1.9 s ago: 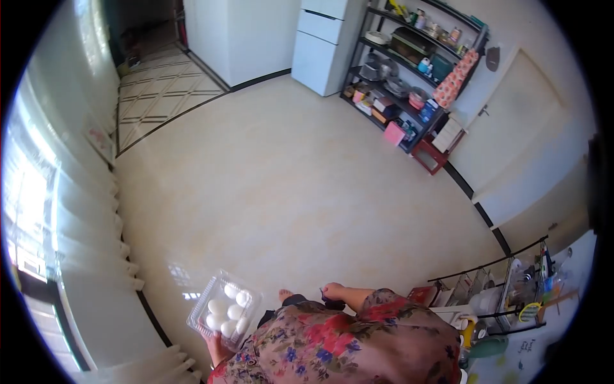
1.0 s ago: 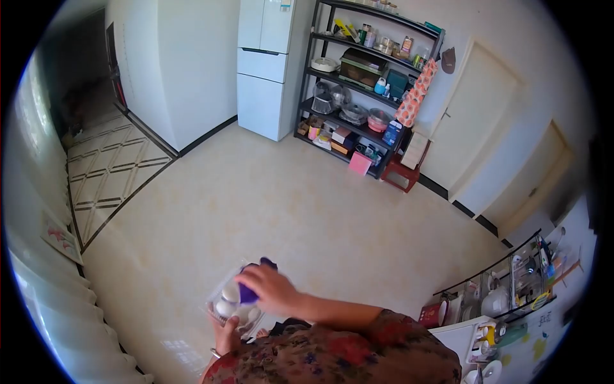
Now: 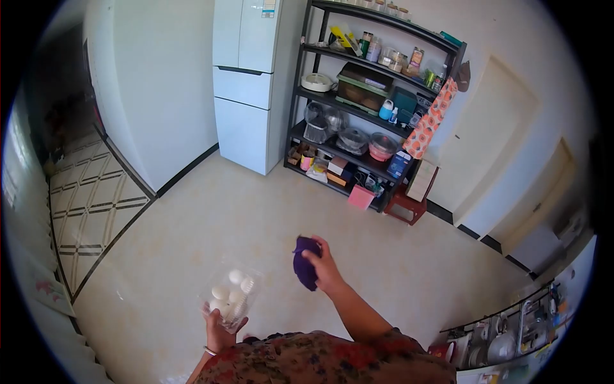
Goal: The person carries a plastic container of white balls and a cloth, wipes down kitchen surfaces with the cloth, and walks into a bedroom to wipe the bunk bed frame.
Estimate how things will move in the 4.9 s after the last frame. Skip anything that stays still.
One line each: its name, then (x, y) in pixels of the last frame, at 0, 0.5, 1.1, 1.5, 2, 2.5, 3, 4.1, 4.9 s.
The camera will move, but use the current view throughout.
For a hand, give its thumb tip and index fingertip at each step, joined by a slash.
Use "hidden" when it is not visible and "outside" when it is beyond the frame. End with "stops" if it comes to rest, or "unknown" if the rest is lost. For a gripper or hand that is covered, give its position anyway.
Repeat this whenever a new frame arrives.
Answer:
clear plastic container of white balls: (230, 294) (222, 205) (211, 158) (212, 147) (183, 153) (136, 156) (111, 137) (65, 143) (46, 150)
purple cloth: (306, 261) (238, 209) (222, 165) (231, 126) (187, 125) (145, 126) (131, 122) (74, 130) (56, 139)
left hand: (214, 309)/(215, 299) (203, 211)/(217, 208) (199, 161)/(208, 161) (211, 149)/(201, 151) (184, 152)/(174, 158) (137, 155)/(126, 167) (109, 137)/(107, 145) (62, 142)/(61, 151) (46, 149)/(43, 158)
right hand: (302, 253)/(309, 237) (247, 220)/(236, 207) (229, 171)/(223, 163) (229, 134)/(228, 125) (189, 130)/(186, 123) (144, 126)/(143, 124) (128, 119)/(128, 119) (74, 129)/(73, 131) (55, 139)/(55, 140)

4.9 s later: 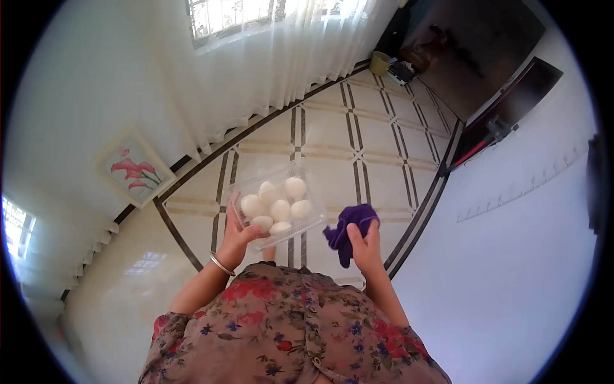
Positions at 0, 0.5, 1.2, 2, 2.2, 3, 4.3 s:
clear plastic container of white balls: (276, 204) (312, 142) (363, 80) (357, 46) (368, 42) (395, 33) (437, 44)
purple cloth: (350, 230) (347, 125) (397, 67) (364, 38) (376, 32) (400, 32) (448, 43)
left hand: (260, 226)/(242, 192) (304, 147)/(288, 134) (359, 79)/(343, 75) (356, 44)/(344, 44) (368, 42)/(359, 39) (390, 30)/(394, 34) (435, 42)/(432, 42)
right hand: (350, 225)/(352, 215) (356, 134)/(351, 123) (393, 69)/(396, 69) (367, 44)/(369, 38) (376, 36)/(380, 30) (403, 34)/(403, 30) (448, 44)/(449, 43)

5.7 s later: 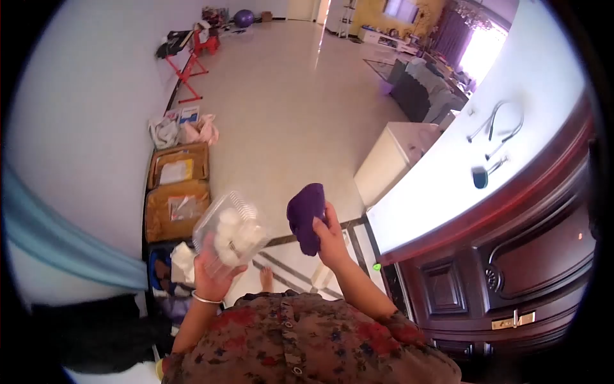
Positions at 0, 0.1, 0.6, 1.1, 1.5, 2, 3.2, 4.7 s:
clear plastic container of white balls: (232, 233) (234, 200) (308, 125) (323, 65) (337, 57) (368, 70) (380, 53) (329, 23)
purple cloth: (306, 217) (302, 186) (344, 120) (343, 91) (355, 72) (399, 129) (391, 132) (338, 18)
left hand: (207, 253)/(221, 232) (214, 212)/(222, 199) (299, 125)/(296, 116) (313, 62)/(317, 67) (333, 59)/(334, 58) (365, 64)/(365, 68) (377, 49)/(376, 51) (330, 23)/(322, 22)
right hand: (311, 219)/(309, 205) (304, 195)/(304, 179) (347, 120)/(343, 116) (348, 88)/(343, 90) (357, 70)/(357, 71) (391, 129)/(398, 128) (392, 129)/(393, 135) (339, 19)/(337, 17)

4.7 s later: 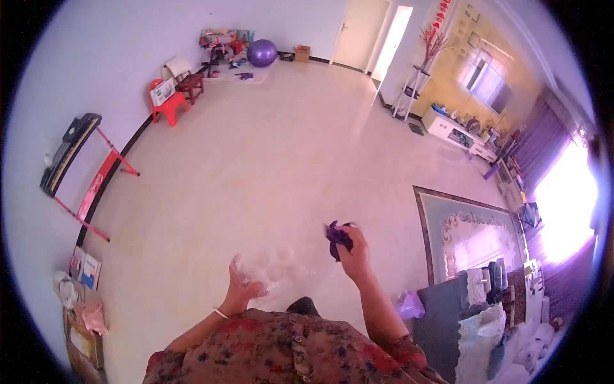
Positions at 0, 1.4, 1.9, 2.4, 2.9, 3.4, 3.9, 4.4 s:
clear plastic container of white balls: (271, 271) (342, 67) (325, 51) (337, 40) (341, 32) (343, 30) (360, 33) (363, 36)
purple cloth: (338, 239) (354, 59) (338, 45) (345, 44) (346, 40) (340, 34) (361, 34) (370, 40)
left hand: (265, 285)/(242, 253) (336, 64)/(338, 66) (328, 53)/(325, 54) (334, 39)/(333, 39) (340, 32)/(339, 33) (339, 30)/(341, 32) (355, 32)/(358, 33) (360, 35)/(361, 36)
right hand: (338, 248)/(333, 230) (354, 61)/(354, 58) (340, 46)/(339, 45) (345, 43)/(345, 43) (347, 39)/(346, 40) (342, 36)/(341, 34) (360, 35)/(361, 33) (370, 40)/(370, 40)

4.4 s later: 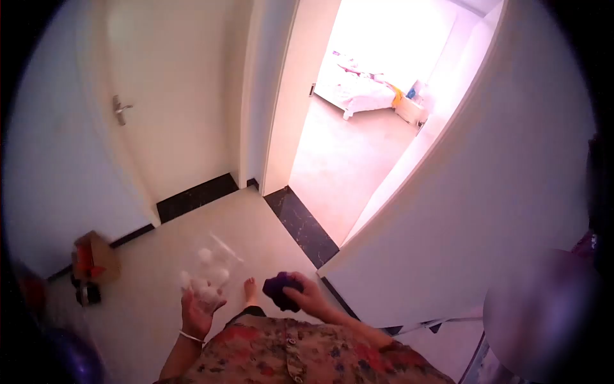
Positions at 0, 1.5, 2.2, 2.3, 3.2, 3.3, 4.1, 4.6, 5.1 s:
clear plastic container of white balls: (210, 270) (327, 94) (306, 93) (297, 95) (232, 110) (229, 101) (205, 90) (134, 122) (122, 136)
purple cloth: (282, 291) (410, 138) (376, 117) (370, 113) (314, 108) (314, 108) (197, 94) (126, 96) (122, 129)
white door with curved grooves: (389, 187) (426, 155) (414, 110) (404, 98) (369, 79) (368, 79) (328, 76) hidden hidden
cream door with silver handle: (178, 101) (178, 101) (178, 101) (178, 101) (178, 101) (178, 101) (178, 101) (164, 61) (163, 73)
left hand: (187, 288)/(203, 277) (322, 87)/(322, 95) (300, 88)/(298, 95) (290, 92)/(288, 98) (227, 109)/(221, 118) (225, 101)/(219, 107) (195, 91)/(195, 98) (130, 122)/(127, 134) (117, 139)/(115, 148)
right hand: (284, 289)/(282, 279) (412, 130)/(415, 133) (375, 111)/(377, 112) (368, 108)/(370, 108) (316, 97)/(318, 97) (315, 97)/(318, 97) (310, 95)/(308, 90) (130, 96)/(128, 91) (120, 121)/(120, 119)

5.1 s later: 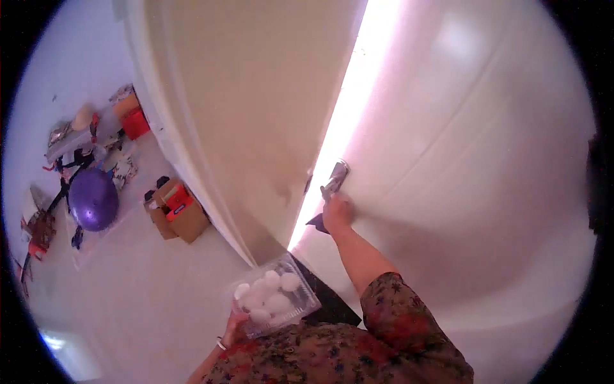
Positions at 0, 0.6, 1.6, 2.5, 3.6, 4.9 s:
clear plastic container of white balls: (273, 296) (292, 232) (330, 121) (341, 132) (338, 133) (359, 104)
purple cloth: (319, 223) (356, 217) hidden hidden hidden (361, 94)
cream door with silver handle: (451, 192) (451, 204) (422, 236) (370, 234) hidden hidden
left hand: (249, 312)/(248, 293) (274, 237)/(276, 227) (320, 114)/(326, 118) (335, 119)/(342, 131) (332, 121)/(339, 131) (354, 105)/(352, 99)
right hand: (330, 204)/(334, 201) (361, 202)/(367, 202) (346, 193)/(353, 195) (341, 161)/(347, 164) (340, 148)/(347, 150) (356, 96)/(357, 92)

